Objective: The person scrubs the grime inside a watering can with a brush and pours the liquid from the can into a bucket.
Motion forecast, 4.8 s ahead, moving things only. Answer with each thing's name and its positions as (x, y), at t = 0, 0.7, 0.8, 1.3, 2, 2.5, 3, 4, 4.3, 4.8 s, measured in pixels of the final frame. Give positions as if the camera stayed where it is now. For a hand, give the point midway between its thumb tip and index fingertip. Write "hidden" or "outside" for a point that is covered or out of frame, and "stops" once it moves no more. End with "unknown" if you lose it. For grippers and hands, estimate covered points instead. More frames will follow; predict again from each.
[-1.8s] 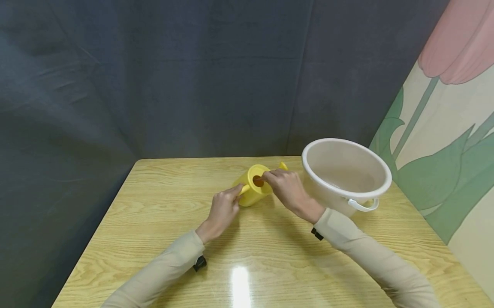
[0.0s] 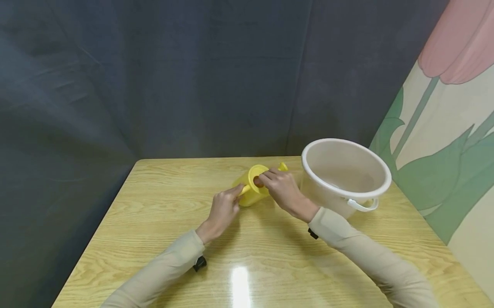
right hand: (266, 183) (278, 176) (277, 178) (267, 182) (262, 183) (262, 183) (263, 173) (267, 172) (267, 175) (274, 169)

